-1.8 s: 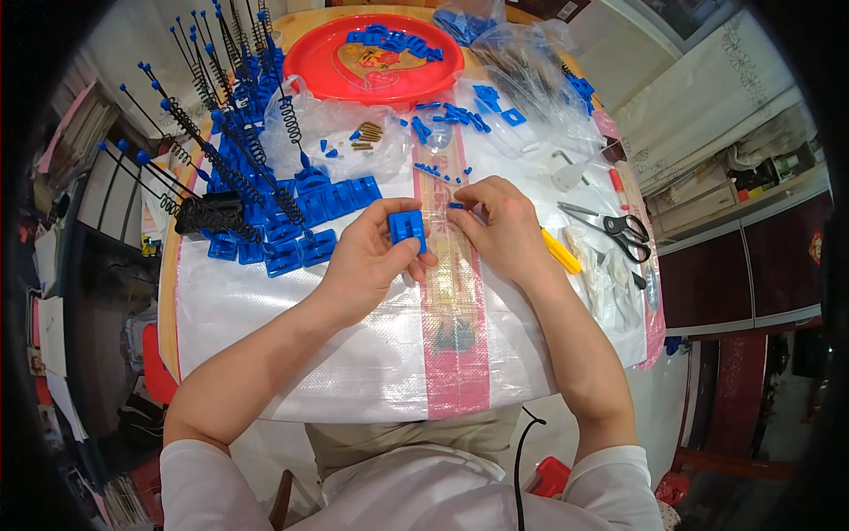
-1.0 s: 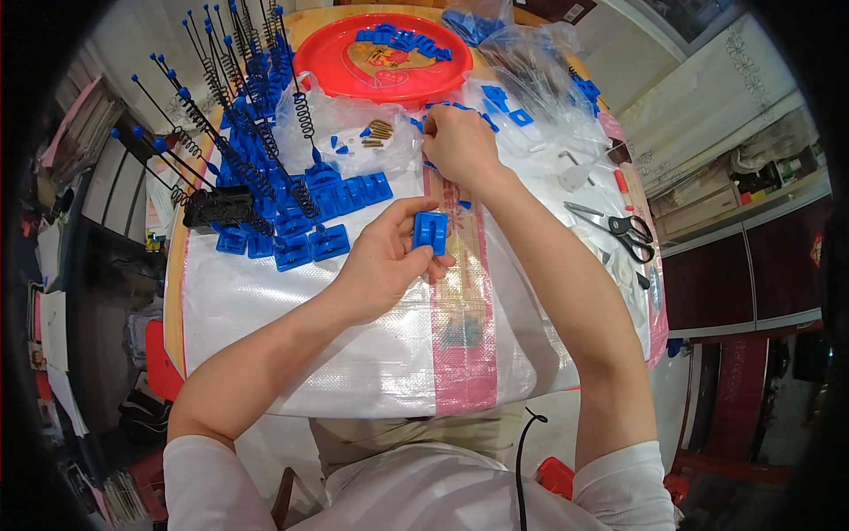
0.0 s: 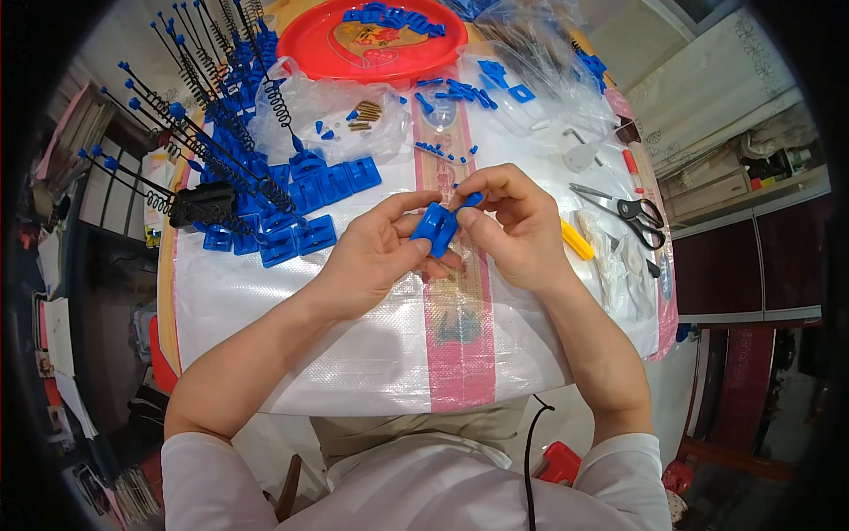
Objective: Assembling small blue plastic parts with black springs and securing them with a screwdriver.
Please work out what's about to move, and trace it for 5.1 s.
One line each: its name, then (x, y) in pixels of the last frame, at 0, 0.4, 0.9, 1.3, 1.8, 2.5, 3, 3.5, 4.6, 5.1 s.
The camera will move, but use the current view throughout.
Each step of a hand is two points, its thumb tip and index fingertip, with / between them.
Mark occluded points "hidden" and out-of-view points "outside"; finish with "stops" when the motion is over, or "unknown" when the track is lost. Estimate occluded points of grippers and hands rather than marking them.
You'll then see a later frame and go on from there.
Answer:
blue plastic base bracket: (435, 228) (427, 223) (428, 225) (427, 227) (427, 234) (441, 252) (440, 259) (437, 257) (428, 218) (426, 213)
blue plastic stem piece: (471, 200) (459, 214) (459, 216) (452, 225) (449, 231) (445, 219) (439, 222) (434, 224) (406, 196) (400, 195)
left hand: (432, 243)/(440, 198) (429, 242)/(433, 198) (431, 245)/(437, 202) (431, 246)/(440, 206) (433, 244)/(443, 210) (427, 238)/(448, 234) (427, 240)/(446, 247) (427, 234)/(445, 248) (410, 216)/(423, 200) (411, 215)/(431, 195)
right hand: (465, 215)/(461, 187) (461, 223)/(460, 203) (459, 225)/(458, 206) (460, 234)/(449, 217) (459, 235)/(449, 220) (449, 224)/(443, 204) (443, 225)/(438, 208) (441, 221)/(435, 213) (457, 221)/(460, 213) (503, 173)/(502, 163)

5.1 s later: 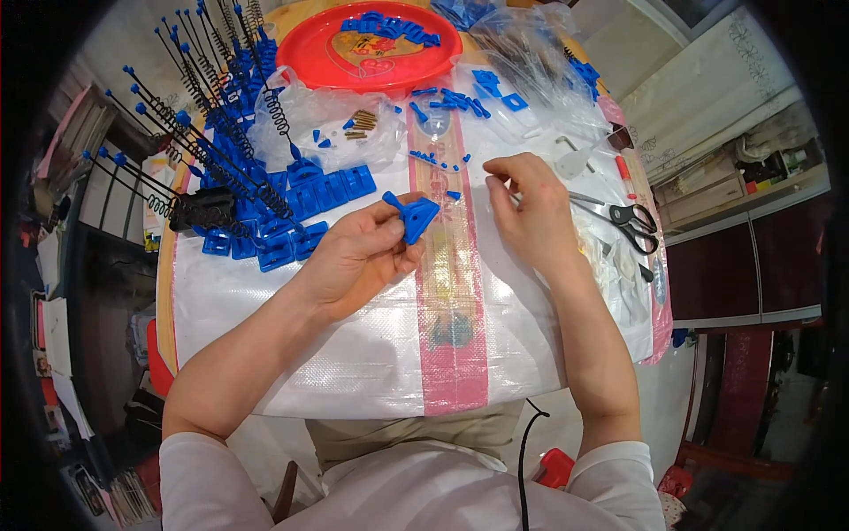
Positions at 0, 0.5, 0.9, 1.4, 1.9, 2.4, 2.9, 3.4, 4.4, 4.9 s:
blue plastic base bracket: (419, 219) (429, 226) (425, 224) (422, 222) (427, 223) (428, 227) (433, 239) (434, 239) (440, 243) (436, 235)
blue plastic stem piece: (394, 202) (409, 211) (401, 215) (399, 213) (405, 213) (403, 213) (410, 222) (414, 223) (427, 216) (433, 212)
brass screw: hidden hidden hidden hidden hidden (470, 204) (445, 239) (443, 241) hidden hidden
left hand: (404, 221)/(425, 201) (415, 233)/(427, 204) (413, 229)/(423, 202) (410, 234)/(423, 204) (414, 236)/(427, 203) (413, 235)/(430, 201) (418, 241)/(434, 214) (418, 243)/(435, 213) (425, 250)/(437, 217) (419, 244)/(429, 210)
right hand: (495, 180)/(494, 170) (500, 169)/(516, 190) (412, 125)/(409, 115) (361, 133)/(362, 127) (370, 117)/(371, 109) (489, 209)/(484, 192) (457, 250)/(457, 234) (454, 256)/(454, 237) (461, 249)/(465, 236) (451, 267)/(457, 228)

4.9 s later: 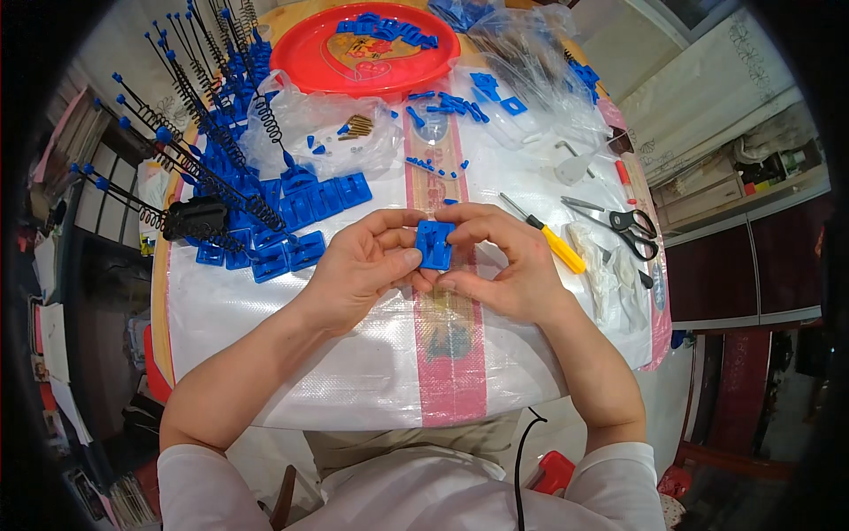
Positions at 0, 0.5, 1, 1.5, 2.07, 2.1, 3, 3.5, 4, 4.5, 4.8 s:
blue plastic base bracket: (434, 246) (438, 245) (439, 247) (439, 247) (440, 247) (440, 247) (438, 247) (442, 248) (438, 255) (444, 263) (446, 266)
blue plastic stem piece: (431, 222) (429, 223) (429, 224) (428, 224) (430, 223) (430, 223) (424, 225) (425, 227) (416, 238) (425, 248) (430, 251)
left hand: (416, 255)/(426, 219) (421, 260)/(431, 220) (421, 259)/(431, 220) (423, 258)/(433, 223) (422, 266)/(433, 219) (422, 266)/(433, 219) (426, 267)/(432, 225) (426, 268)/(441, 226) (426, 262)/(441, 231) (431, 269)/(443, 232) (430, 271)/(442, 237)
right hand: (449, 278)/(455, 239) (451, 272)/(457, 236) (451, 273)/(456, 240) (451, 275)/(456, 245) (451, 275)/(456, 244) (451, 276)/(456, 244) (449, 276)/(454, 240) (452, 277)/(457, 241) (446, 285)/(452, 250) (516, 201)/(507, 192) (488, 161)/(488, 151)

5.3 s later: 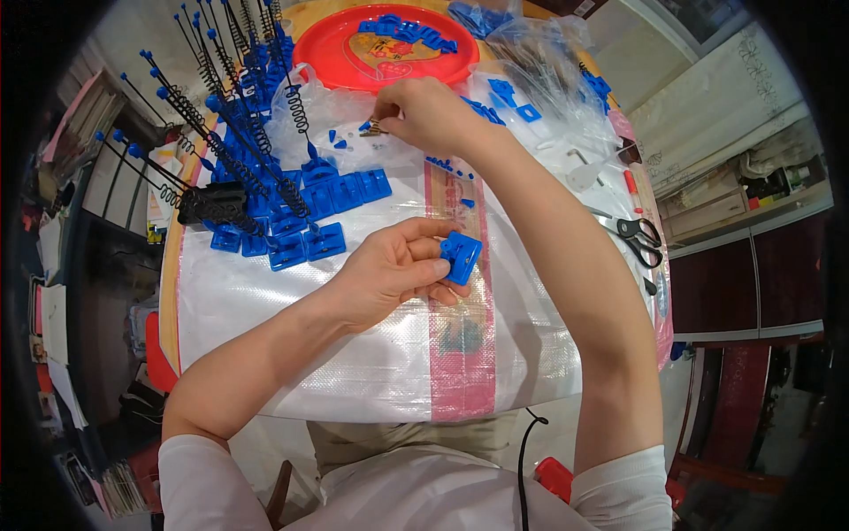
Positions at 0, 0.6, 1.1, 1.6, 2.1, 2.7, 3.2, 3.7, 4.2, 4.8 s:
blue plastic base bracket: (462, 258) (462, 262) (465, 260) (464, 265) (439, 223) (449, 235) (469, 212) (480, 204) (456, 228) (448, 231)
blue plastic stem piece: (447, 248) (449, 255) (452, 255) (452, 255) (415, 209) (446, 197) (472, 187) (480, 176) (448, 202) (434, 214)
brass screw: (467, 262) (467, 265) (470, 264) (470, 268) (442, 220) hidden hidden hidden hidden hidden
left hand: (447, 265)/(457, 230) (449, 266)/(463, 234) (449, 268)/(462, 234) (449, 269)/(463, 233) (426, 232)/(434, 197) (441, 244)/(441, 211) (427, 231)/(430, 208) (443, 255)/(443, 242) (423, 221)/(432, 211) (427, 226)/(433, 219)
right hand: (387, 122)/(384, 114) (395, 122)/(390, 113) (382, 146)/(385, 139) (471, 197)/(467, 189) (462, 254)/(454, 246) (469, 260)/(466, 208) (487, 235)/(489, 200) (496, 224)/(500, 195) (472, 247)/(476, 215) (463, 252)/(467, 221)

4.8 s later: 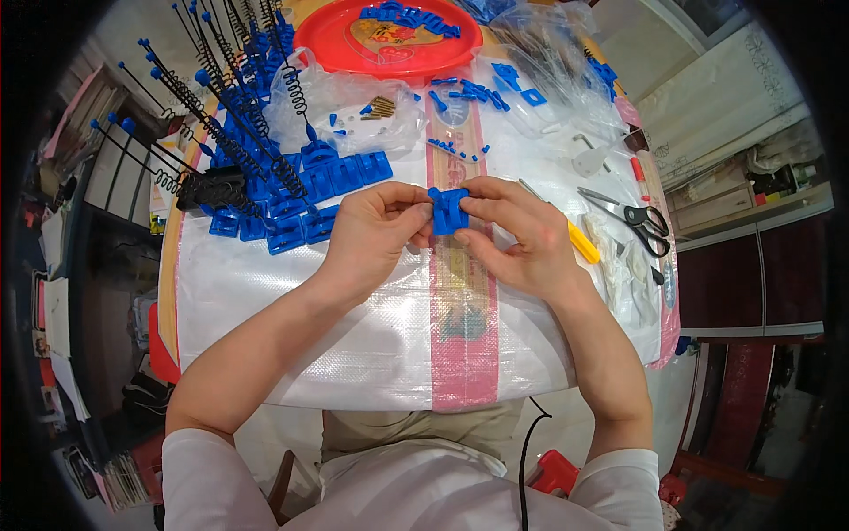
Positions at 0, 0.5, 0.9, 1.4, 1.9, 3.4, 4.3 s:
blue plastic base bracket: (450, 212) (447, 210) (448, 208) (454, 212) (444, 213) (423, 205) (412, 201)
blue plastic stem piece: (435, 195) (426, 199) (436, 183) (445, 179) (444, 184) hidden hidden
yellow-handled screwdriver: (578, 239) (578, 239) (578, 239) (578, 239) (578, 239) (578, 239) (547, 194)
left hand: (428, 208)/(435, 201) (425, 212)/(435, 202) (425, 202)/(428, 185) (432, 209)/(436, 189) (421, 201)/(442, 178) (409, 190)/(437, 177) (397, 189)/(427, 175)
right hand: (466, 235)/(470, 202) (463, 235)/(466, 207) (462, 228)/(467, 197) (474, 218)/(464, 196) (464, 230)/(461, 199) (564, 181)/(572, 162) (549, 204)/(542, 179)

